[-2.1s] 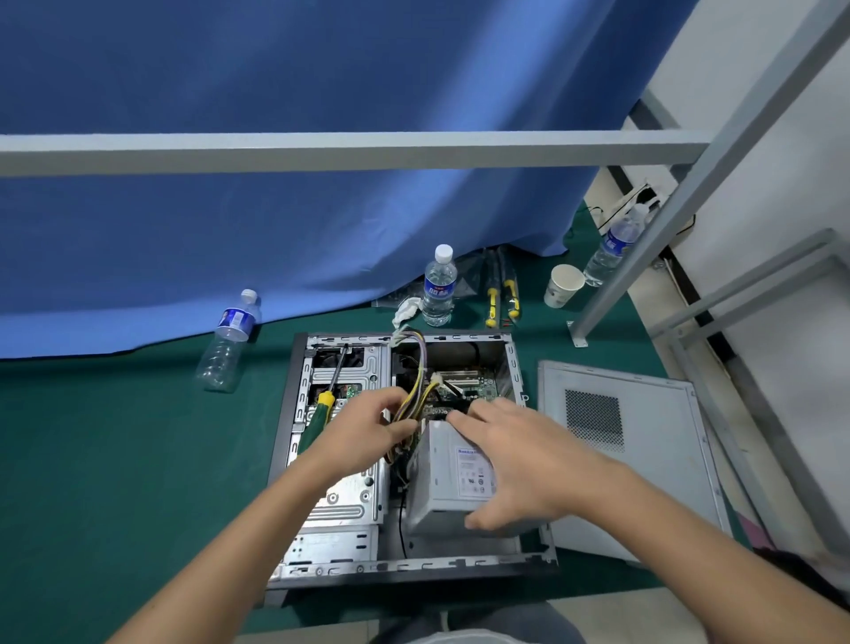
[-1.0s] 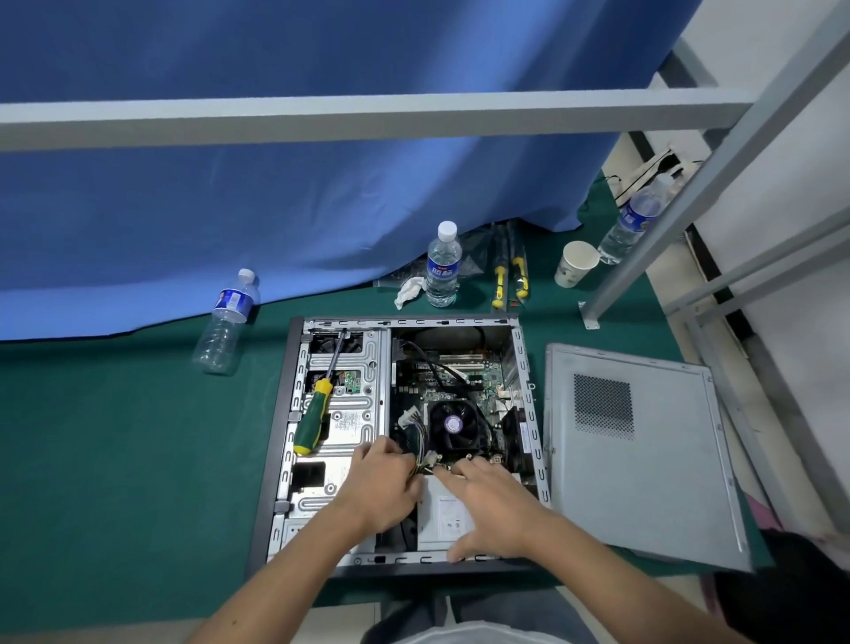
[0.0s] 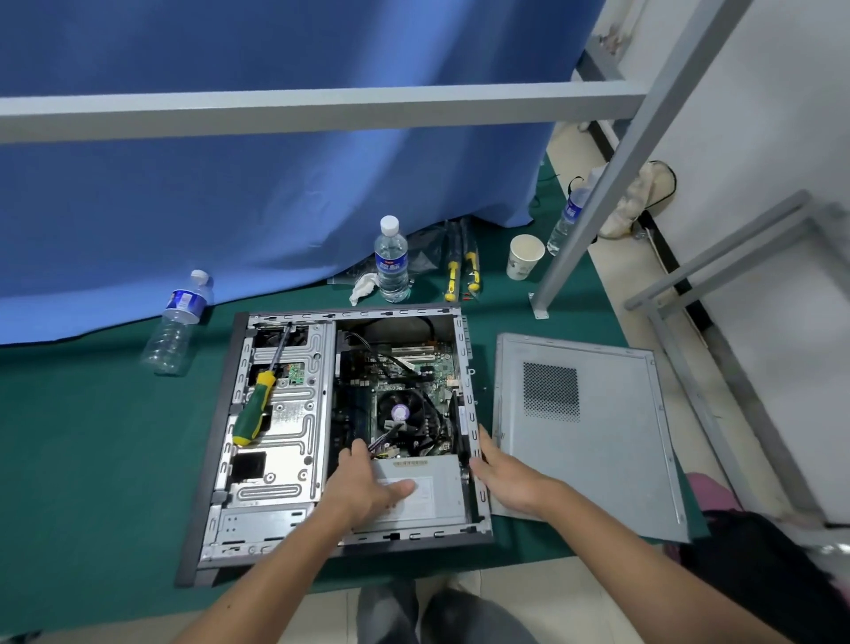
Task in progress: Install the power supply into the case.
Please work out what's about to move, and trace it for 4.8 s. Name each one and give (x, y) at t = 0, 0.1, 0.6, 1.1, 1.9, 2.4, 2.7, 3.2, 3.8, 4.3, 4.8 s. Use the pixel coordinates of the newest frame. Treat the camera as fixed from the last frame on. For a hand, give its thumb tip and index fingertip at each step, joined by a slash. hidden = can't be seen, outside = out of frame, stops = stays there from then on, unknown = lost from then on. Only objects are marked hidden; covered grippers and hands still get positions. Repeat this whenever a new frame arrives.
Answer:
grey metal power supply: (412, 491) (416, 492) (424, 491) (429, 494) (426, 492) (426, 491) (426, 493) (416, 490) (404, 492) (399, 489) (407, 473)
multicolored power cable bundle: (382, 440) (387, 438) (392, 433) (396, 433) (392, 432) (391, 427) (394, 431) (369, 430) (358, 429) (357, 430) (364, 407)
left hand: (416, 480)/(367, 448) (425, 481)/(381, 456) (428, 480)/(385, 456) (429, 480)/(383, 451) (424, 484)/(383, 455) (427, 482)/(388, 457) (426, 483)/(386, 453) (412, 486)/(371, 463) (409, 490)/(364, 466) (402, 490)/(360, 462) (409, 470)/(368, 444)
right hand: (467, 456)/(478, 420) (469, 458)/(474, 419) (468, 463)/(472, 423) (471, 460)/(480, 423) (469, 462)/(478, 420) (470, 459)/(481, 419) (469, 458)/(484, 433) (455, 469)/(465, 446) (426, 500)/(461, 460) (409, 487)/(423, 455) (416, 462)/(439, 429)

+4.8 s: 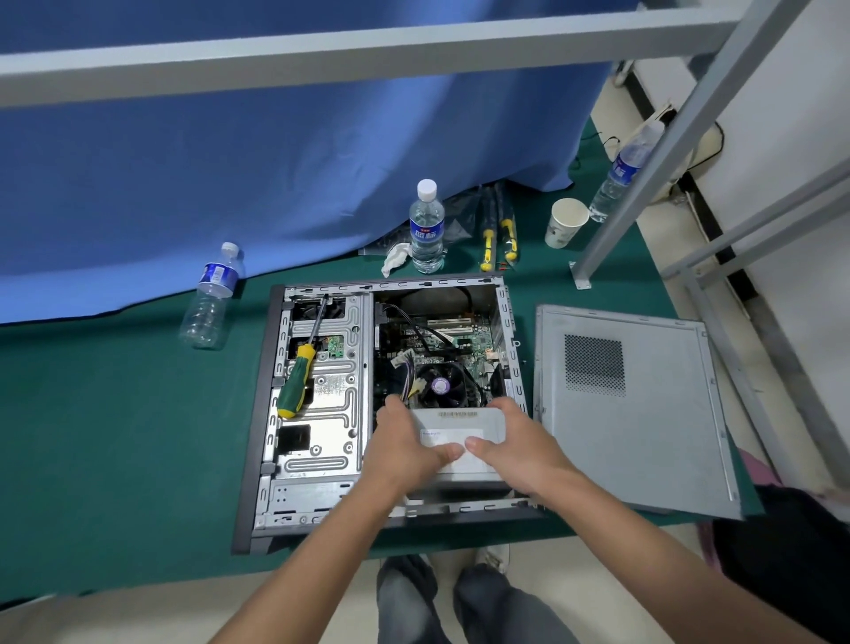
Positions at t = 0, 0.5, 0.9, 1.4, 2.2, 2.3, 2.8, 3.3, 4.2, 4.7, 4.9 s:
grey metal power supply: (456, 447) (457, 431) (450, 446) (450, 455) (443, 466) (443, 466) (441, 464) (439, 464) (450, 463) stops
multicolored power cable bundle: (409, 380) (408, 345) (393, 361) (400, 385) (405, 406) (404, 405) (404, 406) (413, 409) (427, 416) stops
left hand: (458, 444)/(414, 417) (457, 396)/(412, 388) (448, 420)/(404, 404) (444, 442)/(407, 429) (441, 463)/(406, 443) (441, 463)/(406, 443) (435, 462)/(402, 444) (434, 460)/(404, 437) (450, 466)/(417, 434) (453, 480)/(417, 443) (450, 480)/(417, 446)
right hand: (465, 437)/(486, 403) (467, 396)/(492, 372) (462, 425)/(485, 398) (463, 447)/(478, 419) (444, 465)/(461, 426) (445, 464)/(462, 427) (443, 462)/(460, 428) (439, 456)/(455, 431) (452, 456)/(464, 431) (451, 474)/(461, 437) (451, 477)/(462, 440)

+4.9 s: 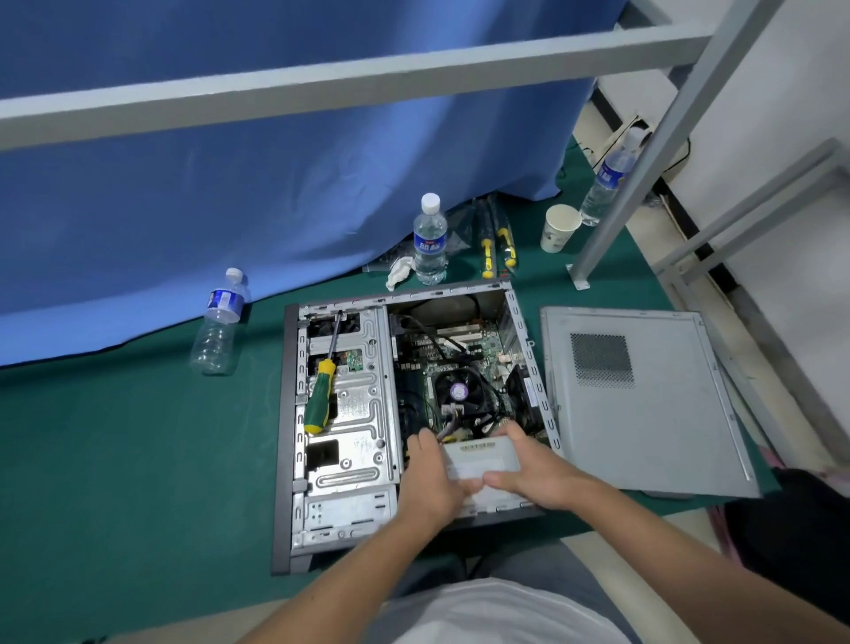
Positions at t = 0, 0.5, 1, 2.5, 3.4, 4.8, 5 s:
grey metal power supply: (479, 473) (478, 478) (485, 477) (508, 473) stops
multicolored power cable bundle: (449, 428) (447, 437) (440, 432) (482, 414) (486, 413) (443, 398) (437, 387)
yellow and black power cable with small white plug: hidden hidden hidden (487, 439) (485, 442) (473, 432) (483, 421)
left hand: (482, 484)/(447, 453) (478, 487)/(443, 459) (489, 488)/(437, 452) (507, 477)/(482, 447) (517, 479)/(484, 445) (436, 411)/(441, 407) (438, 404)/(423, 390)
right hand: (483, 482)/(489, 444) (482, 486)/(489, 450) (520, 412)/(524, 396) (523, 351)/(527, 377) (523, 351)/(527, 377) (476, 431)/(473, 421) (506, 411)/(491, 406)

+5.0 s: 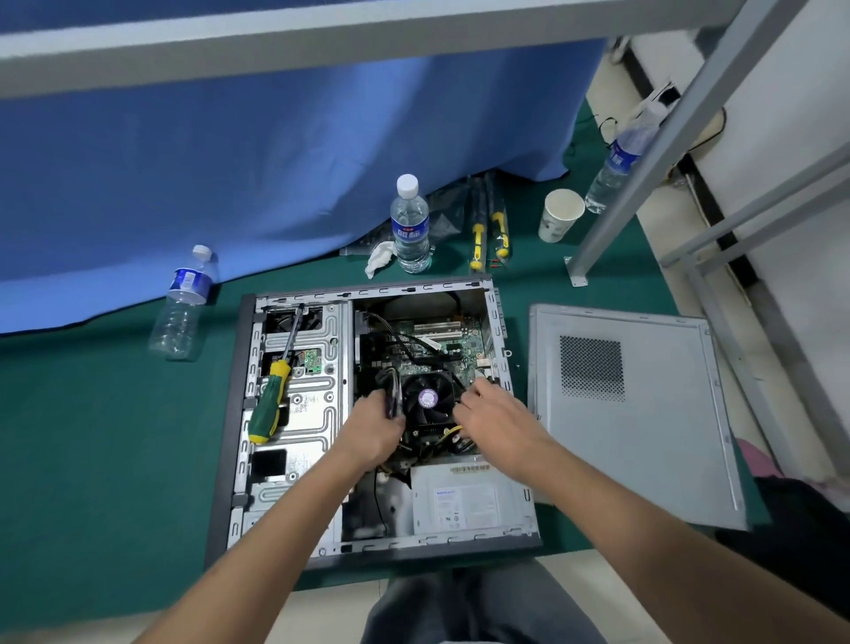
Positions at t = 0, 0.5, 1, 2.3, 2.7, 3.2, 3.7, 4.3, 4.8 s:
yellow and black power cable with small white plug: (448, 433) (443, 425) (439, 411) hidden hidden hidden hidden hidden hidden
left hand: (400, 412)/(387, 393) (437, 428)/(439, 432) (441, 409)/(447, 419) (457, 414)/(465, 401) (467, 422)/(474, 410) (458, 418)/(472, 410) (460, 423)/(474, 414) (460, 423)/(468, 417) (457, 421)/(466, 421)
right hand: (473, 424)/(457, 417) (458, 411)/(451, 381) (467, 337)/(494, 296) (471, 332)/(494, 296) (471, 331)/(494, 295) (472, 332)/(493, 295) stops

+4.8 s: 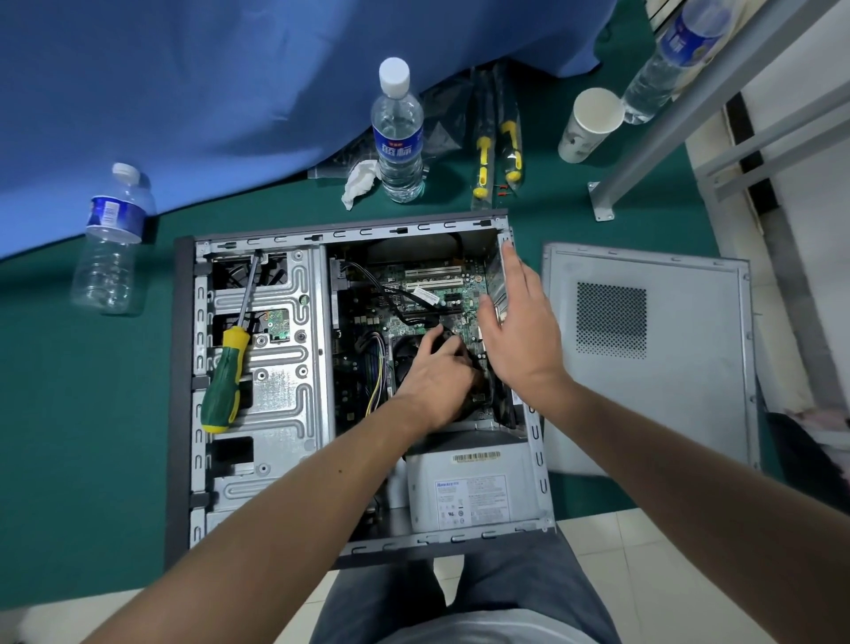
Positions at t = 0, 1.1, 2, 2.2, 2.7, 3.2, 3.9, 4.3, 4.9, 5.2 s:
left hand: (458, 388)/(468, 386) (460, 386)/(461, 392) (466, 392)/(470, 395) (468, 391)/(472, 393) (471, 388)/(475, 390) (463, 388)/(472, 384) (466, 386)/(480, 380) (428, 382)/(452, 357) (322, 355)/(316, 312) (319, 355)/(318, 313)
right hand: (486, 292)/(509, 239) (485, 291)/(508, 240) (484, 293)/(507, 239) (484, 293)/(507, 240) (484, 294)/(507, 240) (485, 294)/(508, 240) (485, 294)/(508, 240) (485, 294)/(509, 239) (487, 293)/(508, 242) (477, 316)/(474, 278)

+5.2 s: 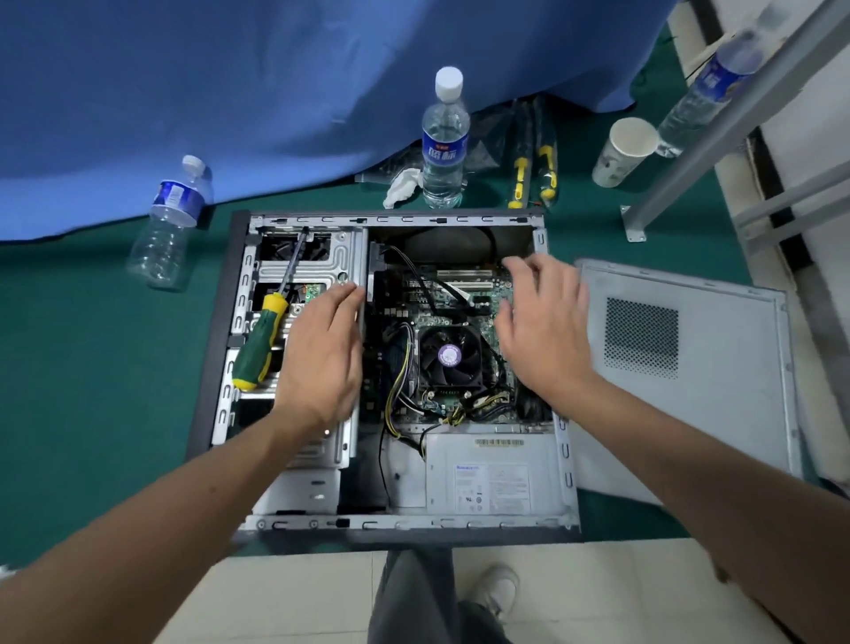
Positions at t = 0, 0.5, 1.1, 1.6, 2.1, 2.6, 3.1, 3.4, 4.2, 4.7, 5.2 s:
multicolored power cable bundle: (398, 381) (395, 392) (390, 449) (420, 385) (395, 413) (396, 413) (409, 382) (412, 373) (405, 382) (408, 373) (400, 381)
right hand: (508, 305)/(509, 268) (405, 336)/(403, 322) (397, 397)/(393, 405) (400, 326)/(412, 316) (373, 342)/(369, 338) (394, 344)/(381, 339) (390, 322)/(387, 304) (393, 313)/(378, 296) (399, 322)/(382, 318) (404, 309)/(391, 307) (393, 322)/(384, 319)

